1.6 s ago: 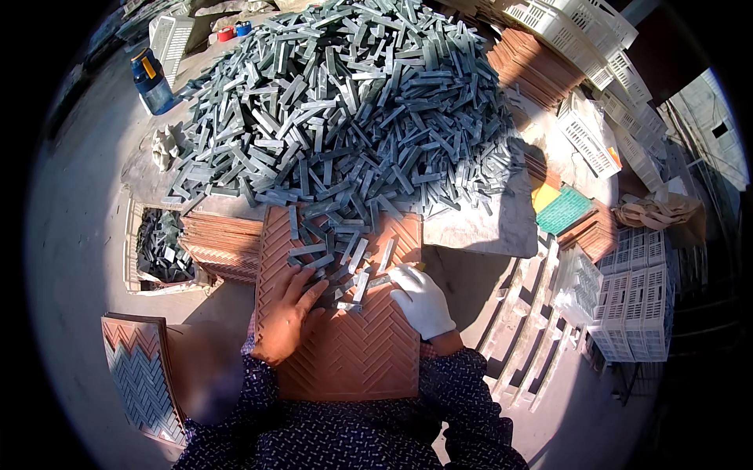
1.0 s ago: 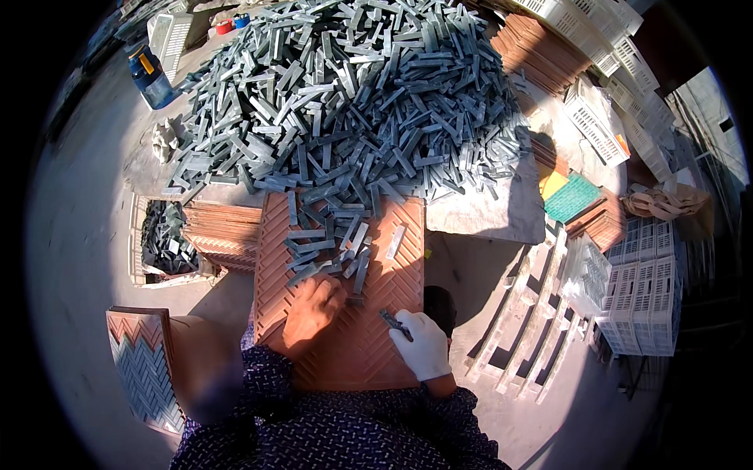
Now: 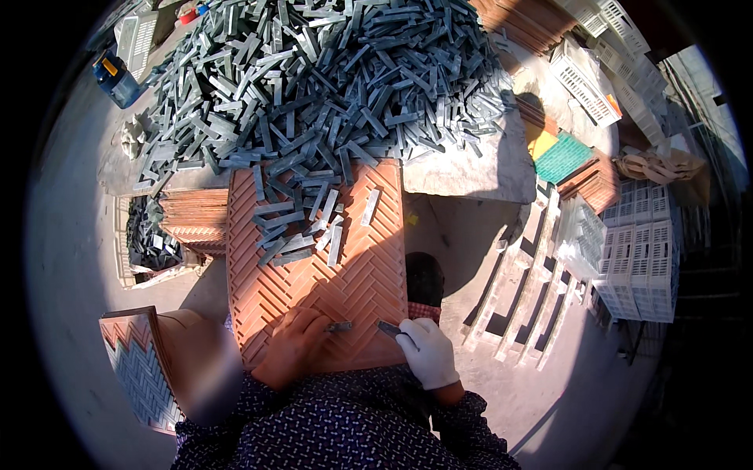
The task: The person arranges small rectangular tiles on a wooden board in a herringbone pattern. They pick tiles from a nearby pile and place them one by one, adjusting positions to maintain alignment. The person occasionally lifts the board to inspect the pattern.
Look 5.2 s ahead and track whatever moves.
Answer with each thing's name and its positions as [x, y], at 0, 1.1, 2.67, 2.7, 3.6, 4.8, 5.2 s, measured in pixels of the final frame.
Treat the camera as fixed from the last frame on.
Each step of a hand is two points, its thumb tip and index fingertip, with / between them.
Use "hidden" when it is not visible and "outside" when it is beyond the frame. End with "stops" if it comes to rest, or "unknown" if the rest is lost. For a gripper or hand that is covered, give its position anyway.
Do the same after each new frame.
speckled gray rectangular tile: [338, 327] [339, 327] [368, 321] [368, 321] [363, 329] stops
gray rectangular tile: [371, 207] [371, 207] [371, 207] [371, 207] [380, 251] hidden hidden
gray rectangular tile: [335, 244] [335, 244] [335, 244] [335, 244] [335, 240] [365, 316] [363, 319]
left hand: [327, 337]/[328, 323] [328, 339]/[328, 325] [360, 345]/[355, 329] [361, 345]/[356, 330] [344, 263]/[326, 243] [350, 328]/[355, 316] [346, 326]/[353, 314]
right hand: [402, 337]/[404, 327] [407, 336]/[407, 325] [394, 323]/[399, 315] [395, 323]/[400, 314] [393, 259]/[393, 253] [385, 306]/[383, 300] [349, 248]/[338, 235]

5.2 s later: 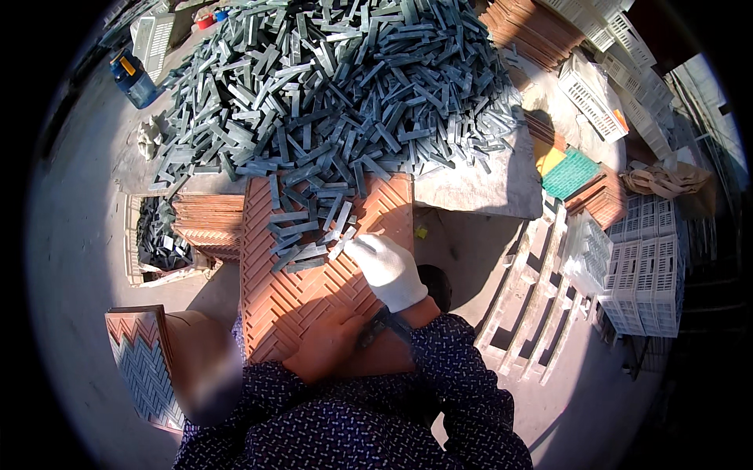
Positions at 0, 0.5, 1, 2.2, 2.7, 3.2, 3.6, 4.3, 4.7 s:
gray rectangular tile: [341, 243] [374, 264] [394, 301] hidden hidden hidden hidden hidden hidden
gray rectangular tile: [341, 219] [341, 219] [341, 219] [341, 219] [351, 213] [395, 293] hidden hidden hidden
left hand: [355, 333]/[362, 322] [310, 279]/[318, 262] [309, 283]/[312, 264] [357, 326]/[365, 311] [360, 329]/[369, 312] [335, 211]/[322, 197] [367, 297]/[364, 281] [362, 319]/[361, 305] [357, 323]/[365, 303]
right hand: [362, 258]/[351, 245] [384, 268]/[381, 263] [405, 303]/[404, 298] [393, 289]/[394, 279] [351, 230]/[357, 222] [405, 296]/[407, 289] [398, 292]/[398, 284] [389, 296]/[386, 285] [383, 289]/[376, 281]

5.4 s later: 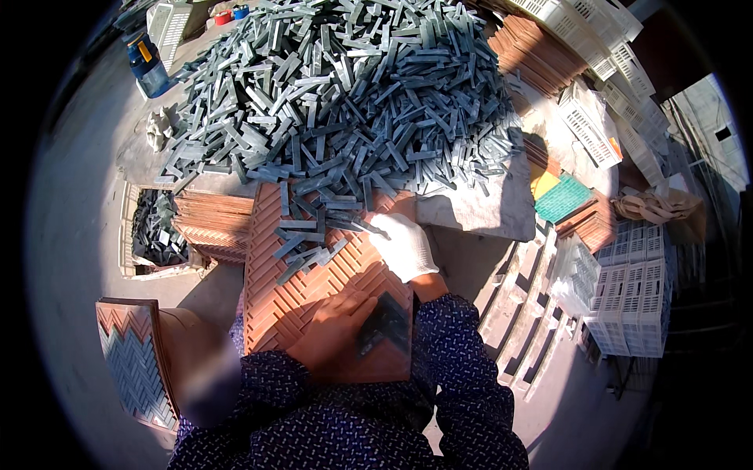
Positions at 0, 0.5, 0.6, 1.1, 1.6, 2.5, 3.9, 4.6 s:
gray rectangular tile: [368, 228] [440, 287] [442, 290] [450, 299] [439, 294] [397, 295] hidden hidden
right hand: [375, 232]/[376, 222] [437, 297]/[444, 284] [439, 300]/[447, 287] [446, 308]/[453, 297] [435, 305]/[442, 292] [404, 297]/[408, 298] [405, 297]/[407, 289] [387, 295]/[379, 287]

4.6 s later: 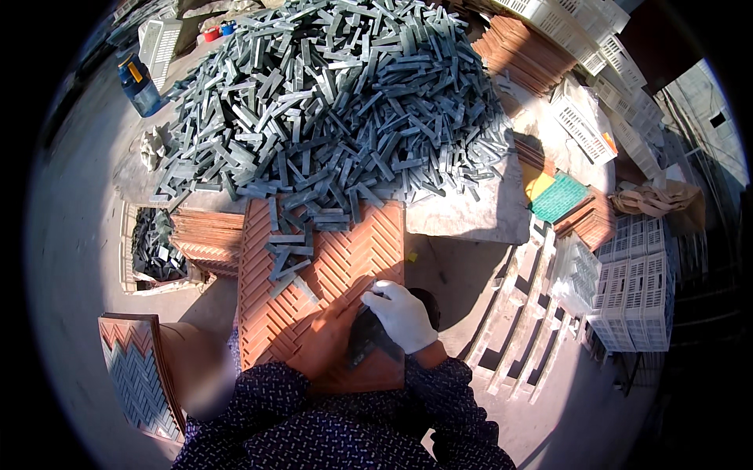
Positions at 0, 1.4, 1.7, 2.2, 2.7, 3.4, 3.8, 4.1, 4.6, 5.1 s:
gray rectangular tile: hidden hidden hidden [375, 198] [390, 270] [384, 265] [382, 264] hidden hidden hidden
gray rectangular tile: hidden hidden hidden hidden hidden [356, 207] [356, 207] [356, 207] [367, 212] [388, 260]
left hand: [354, 323]/[359, 305] [356, 320]/[362, 305] [357, 328]/[364, 310] [335, 231]/[341, 214] [334, 228]/[336, 217] [348, 292]/[348, 285] [355, 309]/[357, 296] [352, 319]/[358, 296] [352, 312]/[360, 290] [340, 309]/[343, 295]
right hand: [378, 303]/[369, 295] [399, 295]/[405, 287] [395, 289]/[399, 283] [379, 210]/[386, 200] [401, 277]/[399, 267] [394, 269]/[395, 266] [398, 266]/[399, 260] [375, 242]/[380, 232] [372, 223]/[378, 212] [400, 267]/[398, 259]

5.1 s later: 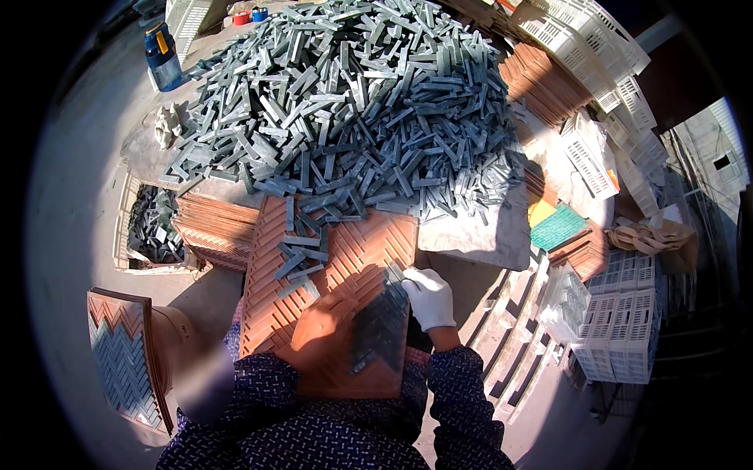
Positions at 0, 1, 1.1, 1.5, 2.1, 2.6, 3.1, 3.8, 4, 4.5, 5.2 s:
gray rectangular tile: [312, 289] [341, 286] [344, 287] [355, 291] hidden hidden hidden hidden hidden hidden hidden
left hand: [345, 316]/[350, 302] [337, 301]/[342, 290] [341, 300]/[346, 290] [346, 302]/[347, 288] [351, 320]/[354, 301] [355, 312]/[357, 301] [358, 301]/[360, 292] [354, 309]/[365, 296] [357, 310]/[366, 296] [359, 292]/[361, 280] [341, 225]/[343, 202]
right hand: [406, 280]/[406, 272] [395, 250]/[397, 245] [406, 254]/[408, 249] [403, 259]/[404, 256] [411, 263]/[414, 259] [358, 243]/[361, 238] [396, 225]/[399, 221] [400, 247]/[403, 245] [370, 217]/[375, 210] [414, 245]/[416, 235] [410, 253]/[412, 247]

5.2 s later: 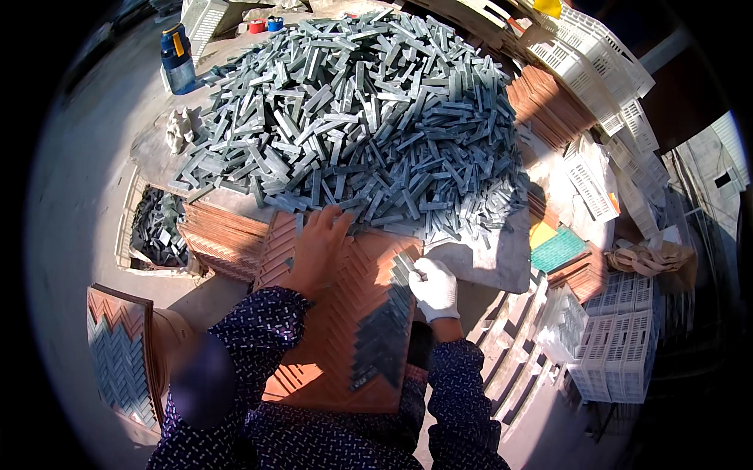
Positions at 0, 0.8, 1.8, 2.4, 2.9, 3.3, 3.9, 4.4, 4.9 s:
left hand: [343, 243]/[346, 221] [359, 317]/[358, 304] [353, 314]/[362, 299] [323, 229]/[326, 217] [337, 290]/[339, 272] [339, 306]/[340, 289] [360, 292]/[362, 280] [357, 292]/[359, 281] [361, 294]/[364, 285]
right hand: [409, 272]/[411, 266] [403, 298]/[404, 287] [387, 243]/[391, 235] [366, 248]/[368, 236] [381, 288]/[379, 277] [379, 287]/[370, 283] [405, 294]/[404, 283] [394, 283]/[393, 277] [411, 289]/[414, 282]

